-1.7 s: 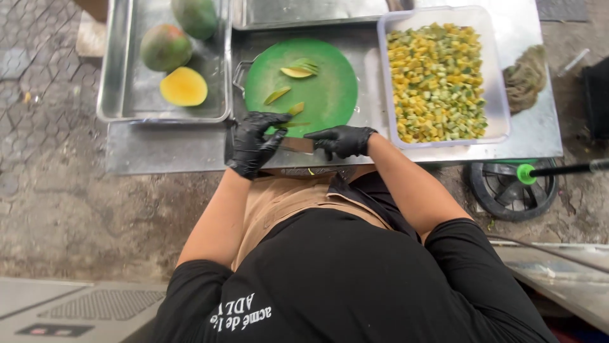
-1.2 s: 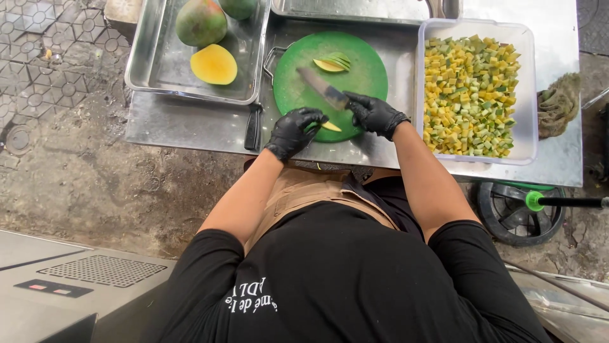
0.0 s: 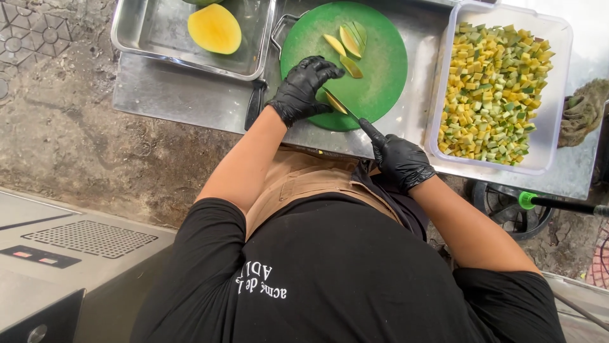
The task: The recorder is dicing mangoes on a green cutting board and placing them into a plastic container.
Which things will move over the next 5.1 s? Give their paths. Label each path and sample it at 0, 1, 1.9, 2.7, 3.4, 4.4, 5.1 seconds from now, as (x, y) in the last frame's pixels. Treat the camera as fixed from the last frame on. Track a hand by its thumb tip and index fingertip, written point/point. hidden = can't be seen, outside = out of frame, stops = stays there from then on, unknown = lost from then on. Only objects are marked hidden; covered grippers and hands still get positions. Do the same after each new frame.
kitchen knife with black handle: (349, 113) (351, 119) (380, 131) (362, 121) (355, 112) (347, 114) (354, 112)
mango slice: (335, 102) (334, 109) (350, 111) (337, 106) (334, 104) (331, 103) (335, 93)
left hand: (329, 109)/(340, 70) (339, 116)/(351, 95) (354, 112)/(355, 108) (334, 118)/(336, 100) (329, 119)/(328, 101) (327, 115)/(320, 105) (320, 103)/(318, 93)
right hand: (379, 148)/(363, 117) (377, 145)/(363, 118) (412, 164)/(392, 134) (381, 156)/(375, 130) (377, 144)/(368, 114) (371, 147)/(362, 116) (381, 148)/(361, 125)

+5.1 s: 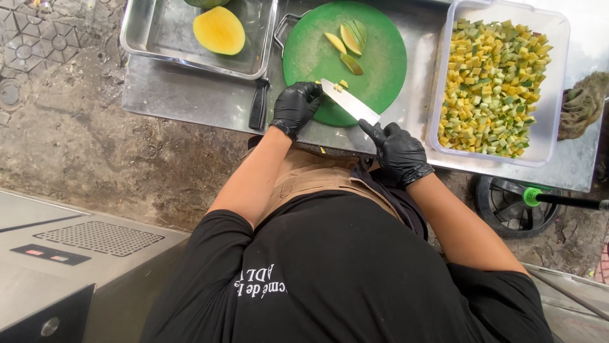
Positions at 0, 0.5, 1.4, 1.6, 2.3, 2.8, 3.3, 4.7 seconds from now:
kitchen knife with black handle: (355, 107) (378, 115) (387, 98) (467, 98) (505, 126) (409, 127) (498, 123) (403, 110)
mango slice: (336, 90) (341, 92) (381, 67) (476, 58) hidden hidden hidden hidden
yellow mango slice: (335, 42) (335, 42) (335, 42) (335, 42) (347, 48) (325, 70) (352, 85) (372, 96)
green-skinned mango slice: (351, 64) (351, 64) (351, 64) (351, 64) (351, 64) (351, 64) (351, 64) (327, 64)
left hand: (321, 99)/(319, 90) (338, 110)/(336, 76) (378, 80)/(383, 47) (456, 75)/(475, 37) (339, 59)/(350, 35) (321, 73)/(332, 61) (348, 92)/(347, 79) (338, 71)/(337, 49)
right hand: (381, 142)/(361, 119) (397, 159)/(392, 131) (402, 128)/(400, 104) (468, 132)/(477, 108) (482, 172)/(515, 151) (414, 170)/(416, 153) (479, 165)/(493, 138) (412, 151)/(418, 117)

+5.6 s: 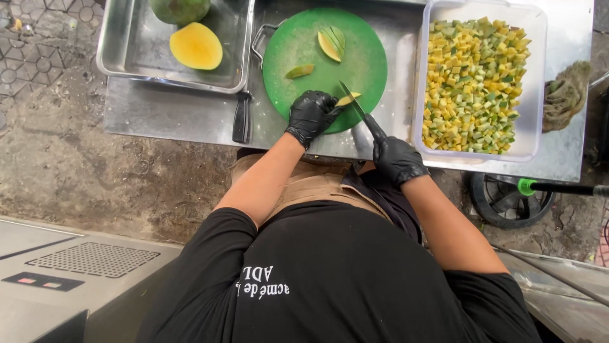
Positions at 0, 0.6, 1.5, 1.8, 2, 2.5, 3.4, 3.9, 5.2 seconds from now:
kitchen knife with black handle: (358, 108) (351, 104) (346, 128) (339, 103) (334, 96) (325, 102) (348, 90) (346, 104) (481, 113)
green-skinned mango slice: (299, 71) (299, 71) (301, 80) (319, 94) (319, 89) (316, 90) (318, 90) (338, 91) hidden
bunch of green mango strips: (333, 42) (333, 42) (333, 42) (333, 42) (333, 42) (333, 42) (333, 42) (333, 42) (321, 68)
yellow mango wedge: (327, 47) (327, 47) (327, 47) (327, 47) (327, 47) (327, 47) (327, 47) (327, 47) (317, 72)
left hand: (340, 109)/(335, 105) (333, 111)/(330, 109) (302, 87)/(302, 66) (317, 103)/(317, 88) (316, 102)/(316, 90) (313, 104)/(310, 95) (314, 100)/(306, 82) (351, 93)/(337, 64) (325, 76)/(330, 53)
right hand: (375, 142)/(379, 135) (371, 143)/(362, 110) (370, 153)/(364, 128) (361, 137)/(355, 105) (354, 133)/(344, 102) (348, 130)/(333, 103) (362, 126)/(356, 93) (350, 134)/(356, 109) (466, 157)/(490, 128)

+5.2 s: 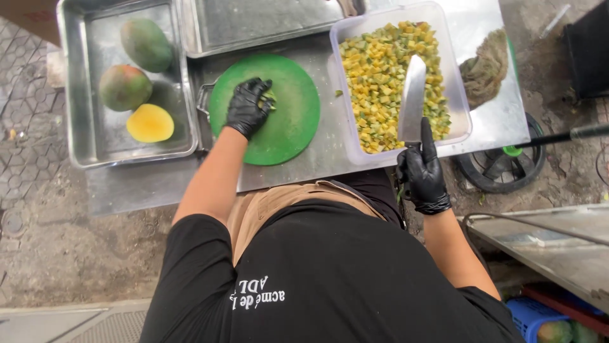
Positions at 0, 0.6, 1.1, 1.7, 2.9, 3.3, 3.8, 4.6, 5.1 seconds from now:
kitchen knife with black handle: (412, 108) (410, 97) (507, 100) (374, 108) (290, 153) (299, 123) (287, 120) (280, 128) (272, 127)
bunch of green mango strips: (267, 97) (280, 118) (278, 118) (275, 117) (275, 96) (271, 118) stops
yellow mango wedge: (265, 102) (278, 126) (277, 125) (274, 124) (274, 130) (287, 109) (267, 108) stops
small green mango sliver: hidden hidden hidden (277, 111) (278, 85) stops
left hand: (271, 105)/(270, 83) (354, 105)/(358, 81) (371, 57)/(368, 59) (271, 139)/(265, 104) (270, 105)/(269, 90) (266, 130)/(260, 113) (266, 135)/(261, 115) (266, 136)/(260, 122) (267, 134)/(259, 123)
right hand: (410, 152)/(424, 120) (403, 149)/(422, 116) (475, 148)/(510, 121) (380, 153)/(387, 123) (315, 173)/(304, 150) (319, 148)/(312, 122) (310, 148)/(299, 122) (306, 150)/(290, 125) (301, 151)/(283, 126)

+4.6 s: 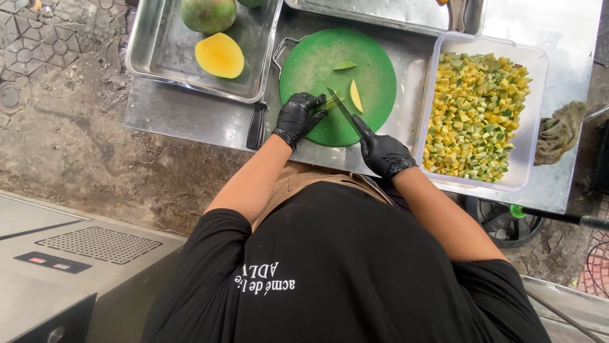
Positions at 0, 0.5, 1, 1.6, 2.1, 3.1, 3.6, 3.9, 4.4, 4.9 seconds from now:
kitchen knife with black handle: (344, 111) (337, 107) (338, 110) (334, 113) (328, 112) (337, 111) (367, 133) (359, 113) (387, 104) (547, 159)
bunch of green mango strips: (330, 103) (329, 101) (329, 106) (329, 103) (328, 101) (331, 90) (337, 98) (343, 99) (378, 88) hidden
left hand: (324, 114)/(324, 98) (325, 112)/(321, 99) (322, 120)/(317, 101) (320, 116)/(317, 105) (318, 116)/(316, 104) (318, 102)/(311, 94) (331, 112)/(332, 88) (346, 100)/(338, 70) (388, 85)/(399, 69) (433, 53)/(440, 45)
right hand: (363, 141)/(355, 111) (356, 141)/(348, 110) (358, 143)/(352, 114) (351, 142)/(345, 116) (349, 144)/(343, 116) (359, 149)/(346, 122) (382, 172)/(380, 147) (363, 140)/(369, 117) (383, 133)/(391, 109) (523, 196)/(552, 179)

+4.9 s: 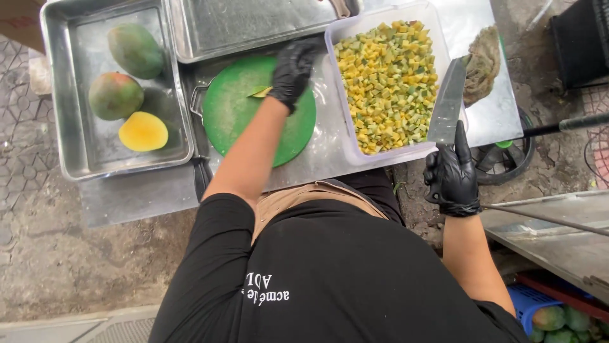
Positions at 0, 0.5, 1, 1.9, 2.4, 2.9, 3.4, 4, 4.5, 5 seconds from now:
kitchen knife with black handle: (446, 108) (300, 135) (276, 134) (269, 136) (265, 135) (262, 142) (260, 144) (259, 147) (263, 148) (265, 146)
yellow mango wedge: (264, 93) (263, 133) (258, 140) (254, 142) (255, 142) (257, 142) (256, 143) (252, 137) stops
small green mango sliver: (256, 91) (262, 126) (263, 131) (258, 133) (257, 133) (256, 129) (254, 128) (244, 127) stops
left hand: (312, 56)/(314, 45) (271, 142)/(264, 117) (261, 148)/(256, 129) (261, 150)/(254, 133) (259, 150)/(255, 137) (258, 153)/(255, 140) (256, 154)/(252, 140) (249, 152)/(247, 146) stops
right hand: (442, 150)/(460, 122) (324, 164)/(317, 136) (305, 158)/(286, 134) (298, 161)/(281, 139) (298, 162)/(279, 138) (291, 166)/(272, 145) (294, 168)/(274, 146) (295, 171)/(276, 149) (298, 170)/(278, 147) (298, 166)/(279, 146)

